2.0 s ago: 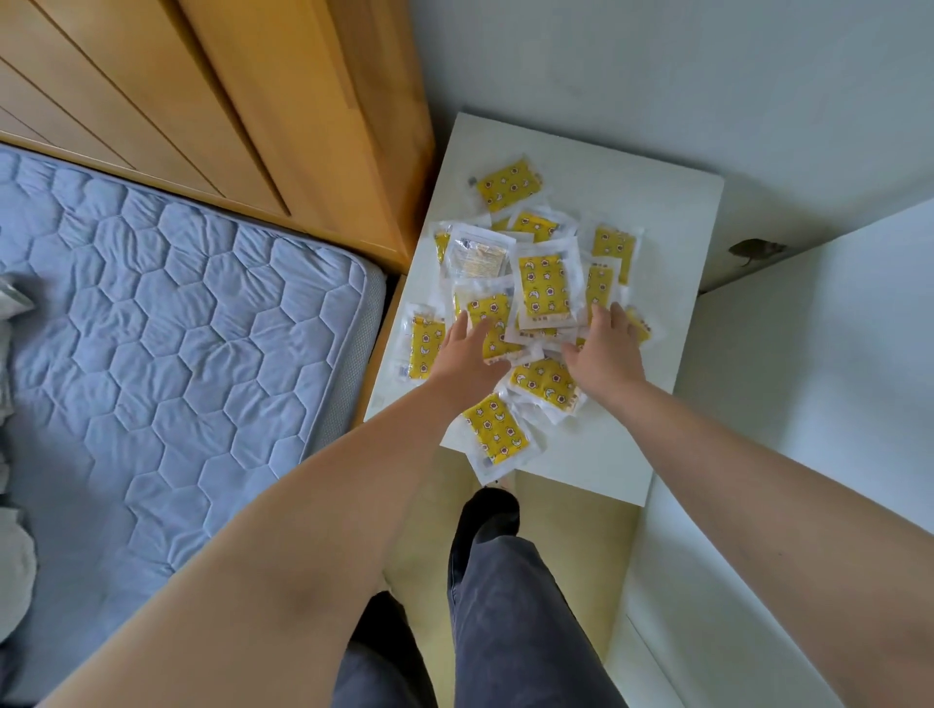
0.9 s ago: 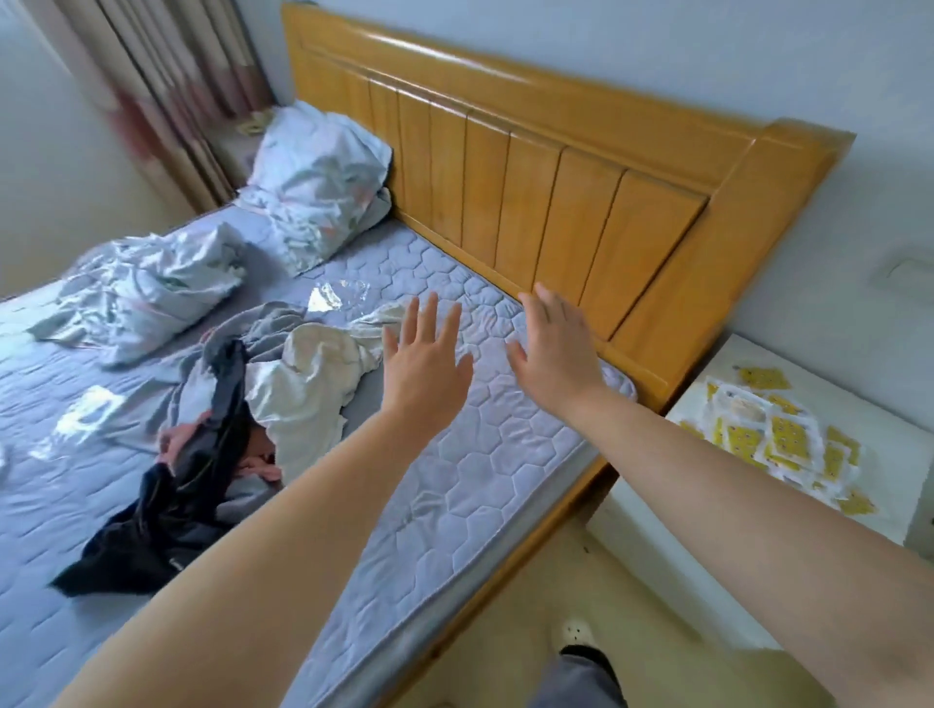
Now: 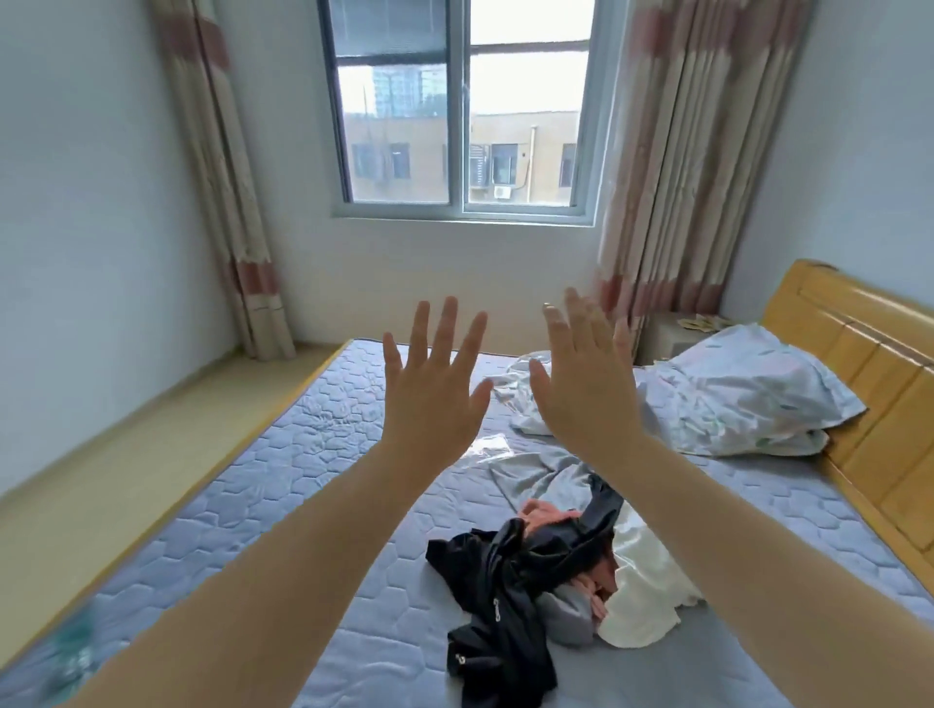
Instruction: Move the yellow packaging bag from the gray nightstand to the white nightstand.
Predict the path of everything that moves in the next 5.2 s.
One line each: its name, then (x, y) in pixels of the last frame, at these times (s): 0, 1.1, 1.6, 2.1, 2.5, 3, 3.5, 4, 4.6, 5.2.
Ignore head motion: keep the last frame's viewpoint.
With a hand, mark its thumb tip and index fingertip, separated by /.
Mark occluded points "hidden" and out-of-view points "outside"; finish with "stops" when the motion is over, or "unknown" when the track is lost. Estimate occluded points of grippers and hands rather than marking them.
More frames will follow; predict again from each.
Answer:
left hand: (486, 379)/(473, 322) outside outside outside (12, 234)/(11, 209) (142, 212)/(141, 192) (221, 197)/(222, 182) (313, 199)/(317, 186) (405, 211)/(412, 201) (484, 226)/(495, 218)
right hand: (533, 357)/(550, 311) (10, 281)/(23, 248) outside outside (28, 233)/(37, 214) (156, 213)/(163, 199) (228, 201)/(234, 190) (320, 204)/(326, 194) (410, 218)/(418, 213) (485, 220)/(498, 221)

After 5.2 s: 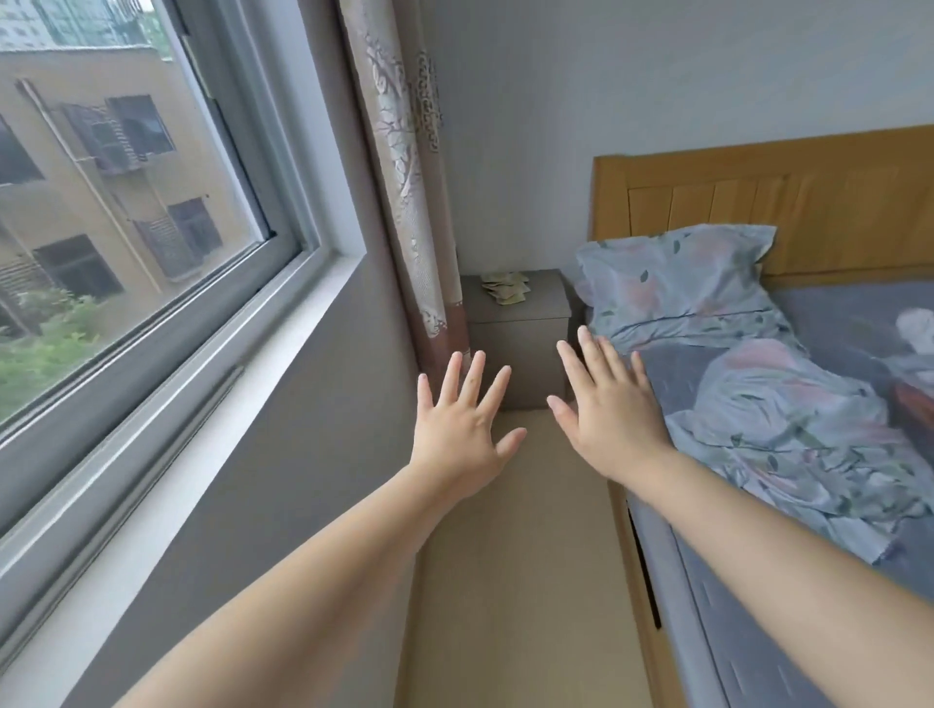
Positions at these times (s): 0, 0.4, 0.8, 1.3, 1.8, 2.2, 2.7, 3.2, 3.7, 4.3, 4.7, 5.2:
bunch of yellow packets with white edges: hidden (499, 278) (499, 278) (499, 278) (499, 278) (499, 278) (497, 276) (501, 276) (492, 284) (497, 274) (534, 280) (532, 284)
left hand: (525, 424)/(506, 360) (525, 293)/(513, 262) (502, 250)/(496, 231) (508, 251)/(502, 240) (498, 284)/(491, 277) (507, 282)/(498, 275) (504, 290)/(497, 287) stops
right hand: (551, 393)/(566, 349) (543, 275)/(551, 251) (512, 237)/(521, 222) (521, 242)/(528, 234) (516, 276)/(520, 274) (507, 273)/(513, 270) (493, 272)/(500, 268) (501, 269)/(504, 267) (492, 278)/(492, 273) (501, 268)/(502, 263) (527, 275)/(532, 276) (528, 278)/(531, 278)

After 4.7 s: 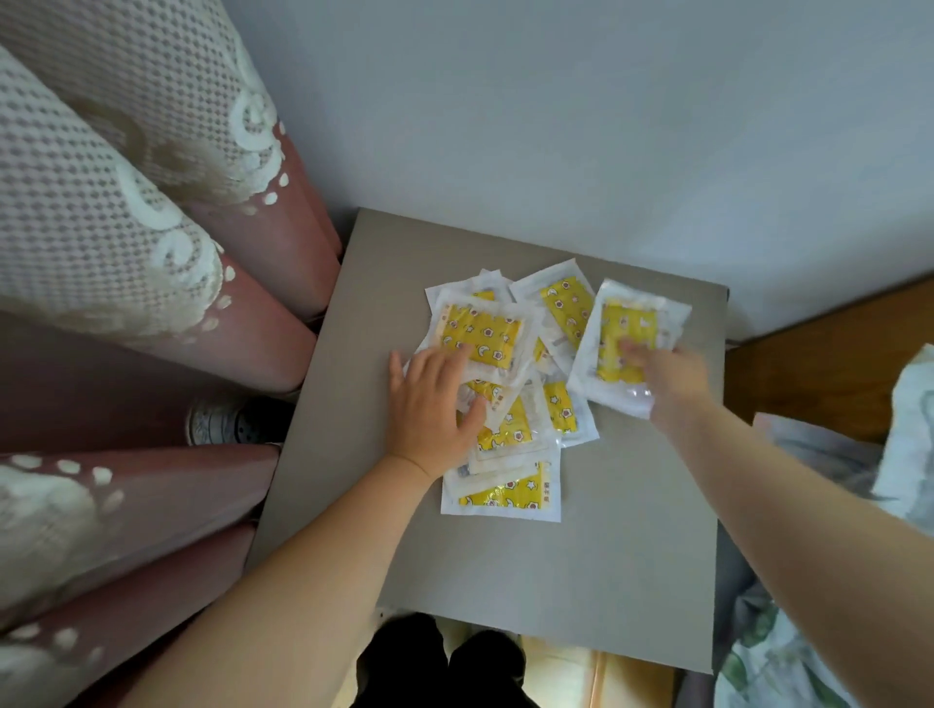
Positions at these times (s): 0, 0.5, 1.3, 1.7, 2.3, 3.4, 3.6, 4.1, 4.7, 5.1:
bunch of yellow packets with white edges: (629, 346) (616, 361) (615, 362) (614, 361) (621, 356) outside outside outside hidden hidden
bunch of yellow packets with white edges: (480, 336) (483, 344) (496, 337) (505, 336) (515, 330) outside outside outside hidden hidden
left hand: (477, 389)/(470, 355) (487, 362)/(469, 332) (488, 319)/(474, 305) (514, 332)/(463, 256) (524, 328)/(507, 316) outside outside outside unknown
right hand: (613, 342)/(629, 341) (610, 355)/(621, 354) (607, 355)/(617, 355) (608, 354)/(616, 353) (614, 348)/(620, 355) outside outside outside unknown

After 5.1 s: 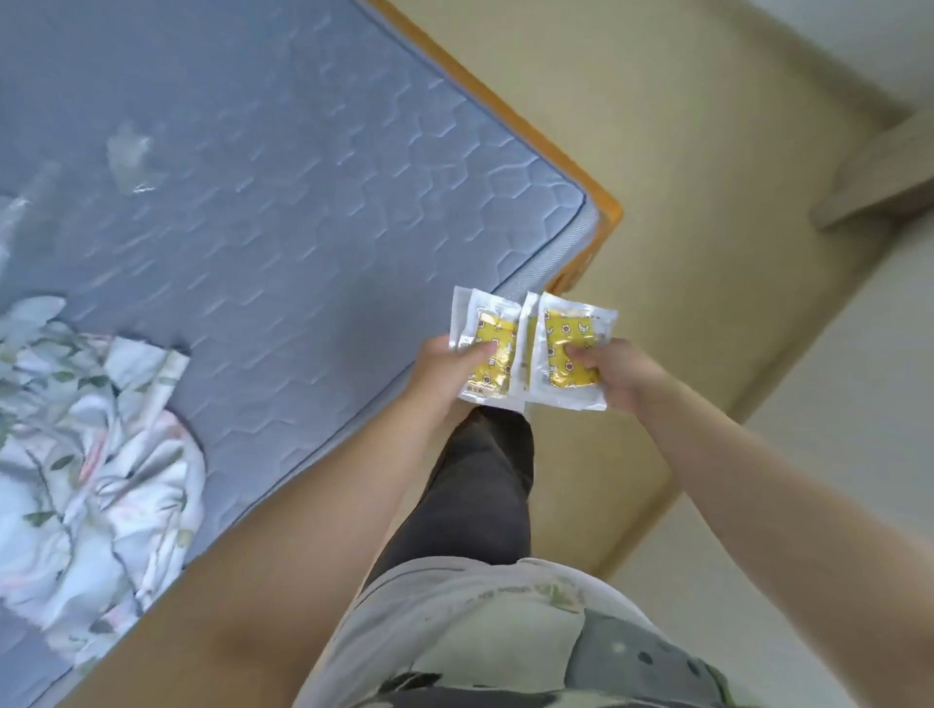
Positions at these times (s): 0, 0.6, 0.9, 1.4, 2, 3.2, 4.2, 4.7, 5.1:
bunch of yellow packets with white edges: (572, 350) (845, 69) outside outside outside outside outside outside outside
bunch of yellow packets with white edges: (492, 350) (786, 39) outside outside outside outside outside outside outside
left hand: (498, 347)/(492, 343) (769, 63)/(725, 91) outside outside outside outside outside outside outside
right hand: (557, 352)/(558, 351) (814, 95)/(817, 92) outside outside outside outside outside outside outside

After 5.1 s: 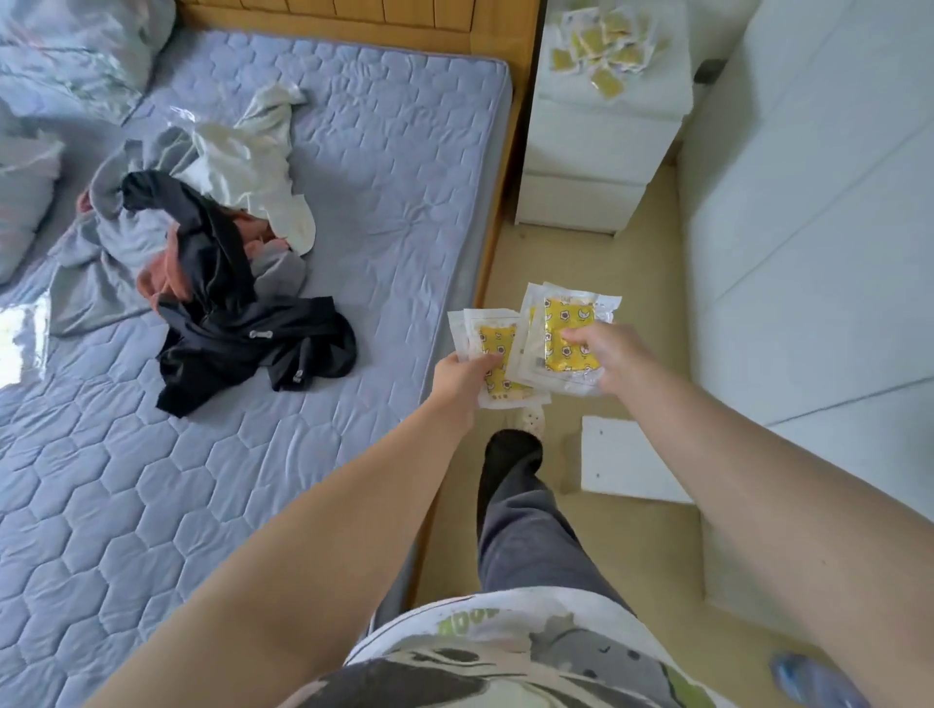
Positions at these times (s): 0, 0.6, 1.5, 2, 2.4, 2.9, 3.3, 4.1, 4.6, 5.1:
bunch of yellow packets with white edges: (568, 336) (640, 89) (658, 4) outside outside outside hidden hidden hidden hidden
bunch of yellow packets with white edges: (501, 359) (592, 60) outside outside outside hidden hidden hidden hidden hidden
left hand: (500, 355)/(491, 352) (581, 85)/(576, 82) outside/(604, 11) (616, 25)/(604, 10) outside outside outside unknown
right hand: (555, 331)/(573, 328) (635, 67)/(638, 80) outside/(661, 6) (646, 8)/(644, 7) outside outside outside unknown

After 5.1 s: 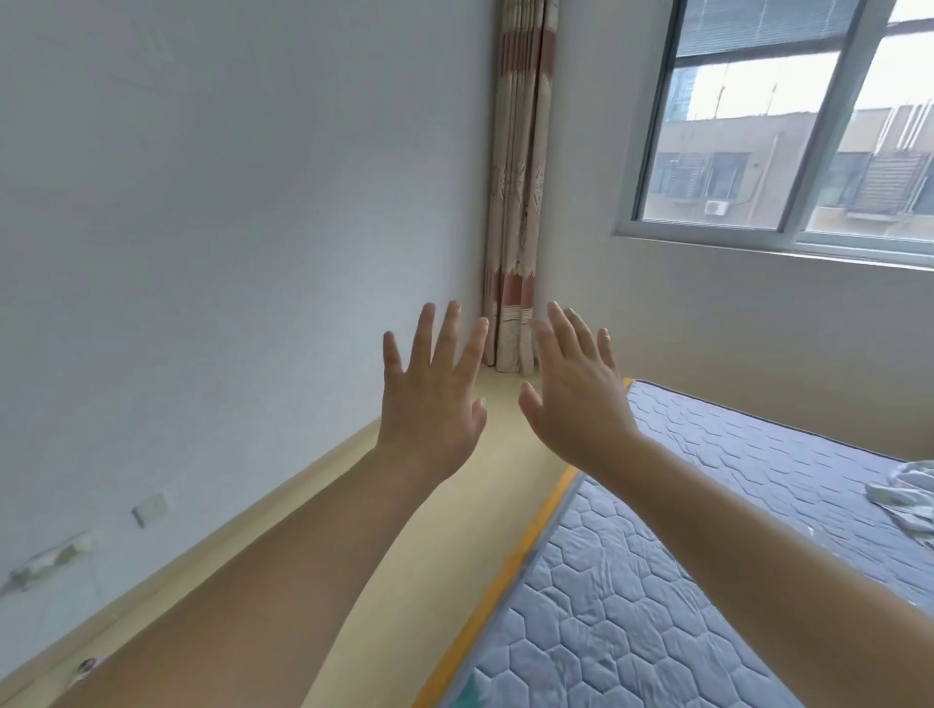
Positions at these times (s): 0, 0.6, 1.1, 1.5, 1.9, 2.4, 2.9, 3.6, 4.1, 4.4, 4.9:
left hand: (487, 383)/(481, 304) (376, 273)/(378, 230) (385, 248)/(388, 218) (459, 254)/(465, 230) (515, 234)/(519, 214) (575, 222)/(581, 205) (672, 226)/(681, 211) (802, 247)/(821, 236) outside outside outside
right hand: (522, 379)/(534, 312) (401, 279)/(411, 246) (399, 252)/(409, 231) (472, 250)/(482, 232) (525, 237)/(533, 223) (583, 227)/(592, 216) (683, 229)/(693, 219) (811, 245)/(828, 237) outside outside outside

